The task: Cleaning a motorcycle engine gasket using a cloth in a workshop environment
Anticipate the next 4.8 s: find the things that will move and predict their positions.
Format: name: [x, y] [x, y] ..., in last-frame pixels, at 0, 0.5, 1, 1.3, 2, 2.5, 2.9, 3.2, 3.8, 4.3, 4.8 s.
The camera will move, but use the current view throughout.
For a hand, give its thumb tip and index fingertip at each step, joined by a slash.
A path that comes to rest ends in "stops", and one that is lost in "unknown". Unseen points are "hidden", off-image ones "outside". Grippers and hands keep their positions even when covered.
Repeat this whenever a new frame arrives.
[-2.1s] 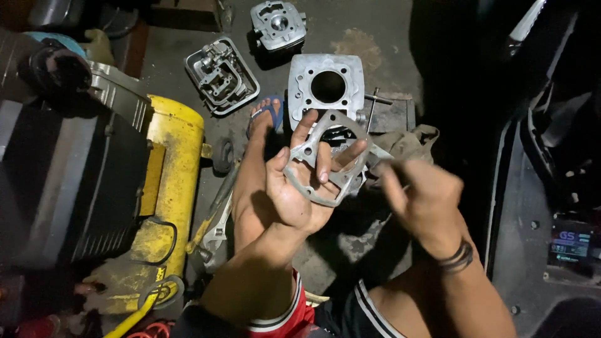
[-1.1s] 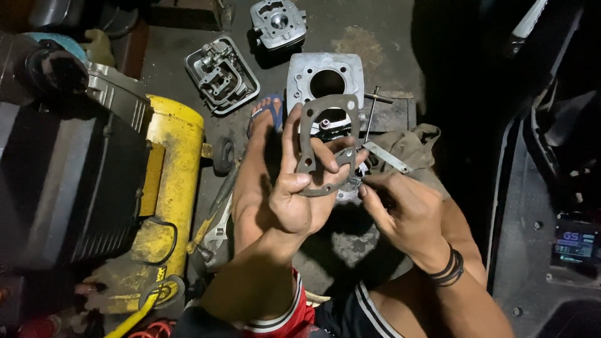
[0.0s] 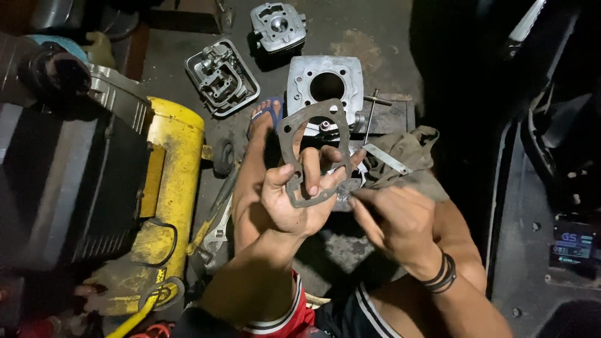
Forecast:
small dark scrubbing cloth scrap: [347, 189] [352, 189] [354, 189] [358, 181] [355, 187] [358, 185] [349, 191] [358, 180] [345, 196] [349, 193] [353, 188]
left hand: [290, 164]/[303, 110] [290, 165]/[300, 110] [290, 165]/[302, 110] [290, 164]/[303, 110] [283, 167]/[299, 111] [289, 166]/[300, 111] [282, 166]/[296, 112] [286, 170]/[305, 125] [294, 178]/[311, 195] [296, 180]/[313, 198] [301, 183]/[317, 203]
right hand: [356, 199]/[354, 194] [359, 195]/[361, 191] [358, 195]/[368, 198] [368, 186]/[369, 184] [365, 192]/[366, 190] [367, 190]/[370, 187] [356, 197]/[358, 194] [363, 191]/[367, 190] [353, 202]/[355, 199] [354, 198]/[360, 200] [362, 193]/[365, 191]

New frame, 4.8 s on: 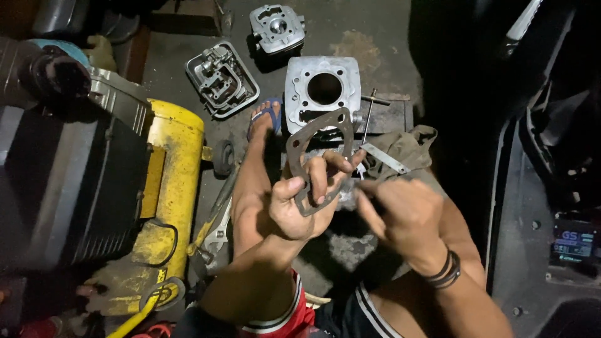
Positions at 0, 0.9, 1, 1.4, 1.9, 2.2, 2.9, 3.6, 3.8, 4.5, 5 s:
small dark scrubbing cloth scrap: [351, 187] [344, 193] [356, 181] [344, 194] [341, 198] [351, 188] [345, 191] [343, 193] [345, 192] [356, 191] [345, 192]
left hand: [298, 181]/[314, 201] [295, 176]/[311, 197] [295, 178]/[314, 200] [294, 171]/[317, 182] [296, 176]/[313, 199] [296, 174]/[315, 197] [293, 174]/[314, 196] [290, 168]/[298, 121] [288, 170]/[308, 195] stops
right hand: [360, 191]/[363, 189] [351, 198]/[354, 196] [363, 185]/[368, 185] [349, 200]/[356, 199] [347, 205]/[356, 205] [357, 194]/[361, 188] [349, 198]/[357, 199] [348, 201]/[351, 199] [351, 198]/[355, 196] [361, 192]/[369, 204] [352, 198]/[351, 198]

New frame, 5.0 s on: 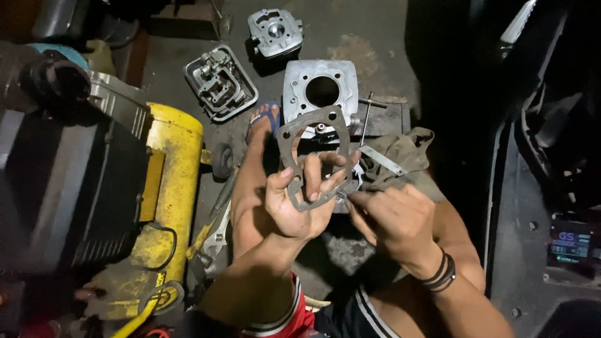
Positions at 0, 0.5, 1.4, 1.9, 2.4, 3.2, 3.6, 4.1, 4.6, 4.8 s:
small dark scrubbing cloth scrap: [345, 193] [343, 192] [357, 181] [358, 182] [358, 186] [347, 193] [358, 181] [392, 168] [377, 177] [358, 196]
left hand: [287, 170]/[308, 198] [286, 169]/[305, 197] [286, 171]/[291, 122] [286, 171]/[309, 184] [288, 170]/[306, 195] [290, 172]/[309, 201] [288, 171]/[297, 124] [277, 167]/[292, 121] [287, 163]/[307, 195] [288, 155]/[316, 145]
right hand: [351, 199]/[350, 199] [349, 200]/[351, 197] [367, 185]/[367, 180] [366, 184]/[368, 180] [360, 189]/[369, 189] [356, 200]/[350, 195] [364, 184]/[368, 181] [400, 170]/[406, 172] [380, 181]/[381, 176] [364, 200]/[368, 197]

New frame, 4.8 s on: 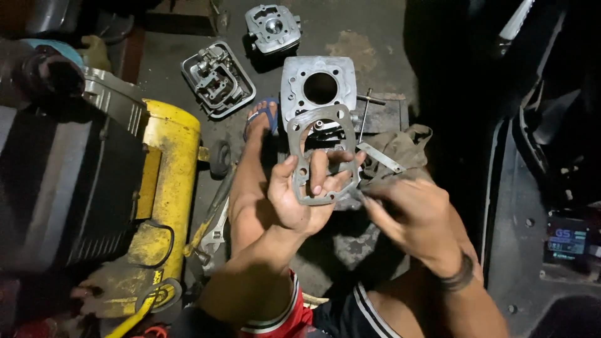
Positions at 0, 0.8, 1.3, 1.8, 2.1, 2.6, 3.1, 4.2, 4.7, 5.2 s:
gray engine gasket: [323, 154] [316, 149] [341, 148] [361, 155] [364, 161] [370, 161] [370, 170] [370, 211] [372, 205] [367, 206]
small dark scrubbing cloth scrap: [358, 192] [421, 163] [398, 161] [420, 139] [415, 152] [423, 158] [425, 151] [399, 164] [409, 169] [384, 164]
left hand: [288, 150]/[316, 141] [285, 148]/[317, 154] [314, 145]/[328, 147] [340, 156]/[343, 132] [348, 158]/[350, 136] [349, 157]/[350, 138] [351, 165]/[351, 144] [367, 182]/[370, 179] [361, 175]/[366, 169] [358, 174]/[368, 167]
right hand: [364, 196]/[368, 192] [414, 167]/[423, 155] [387, 161]/[387, 160] [406, 155]/[405, 145] [381, 168]/[390, 156] [390, 170]/[397, 158] [405, 161]/[409, 149] [385, 180]/[383, 164] [407, 174]/[413, 157] [386, 171]/[390, 161]

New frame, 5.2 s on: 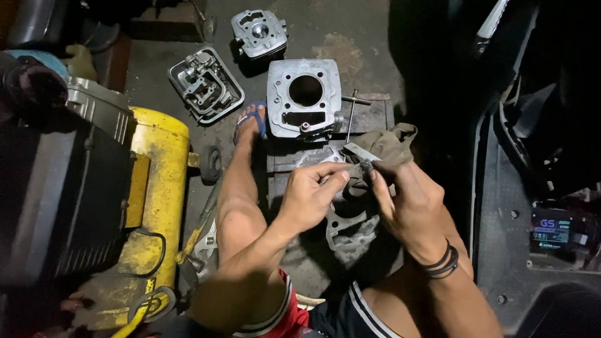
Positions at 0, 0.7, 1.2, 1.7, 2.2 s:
right hand: [370, 173]/[374, 164] [377, 178]/[366, 165] [374, 172]/[370, 163] [384, 174]/[380, 168] [367, 179]/[366, 169]

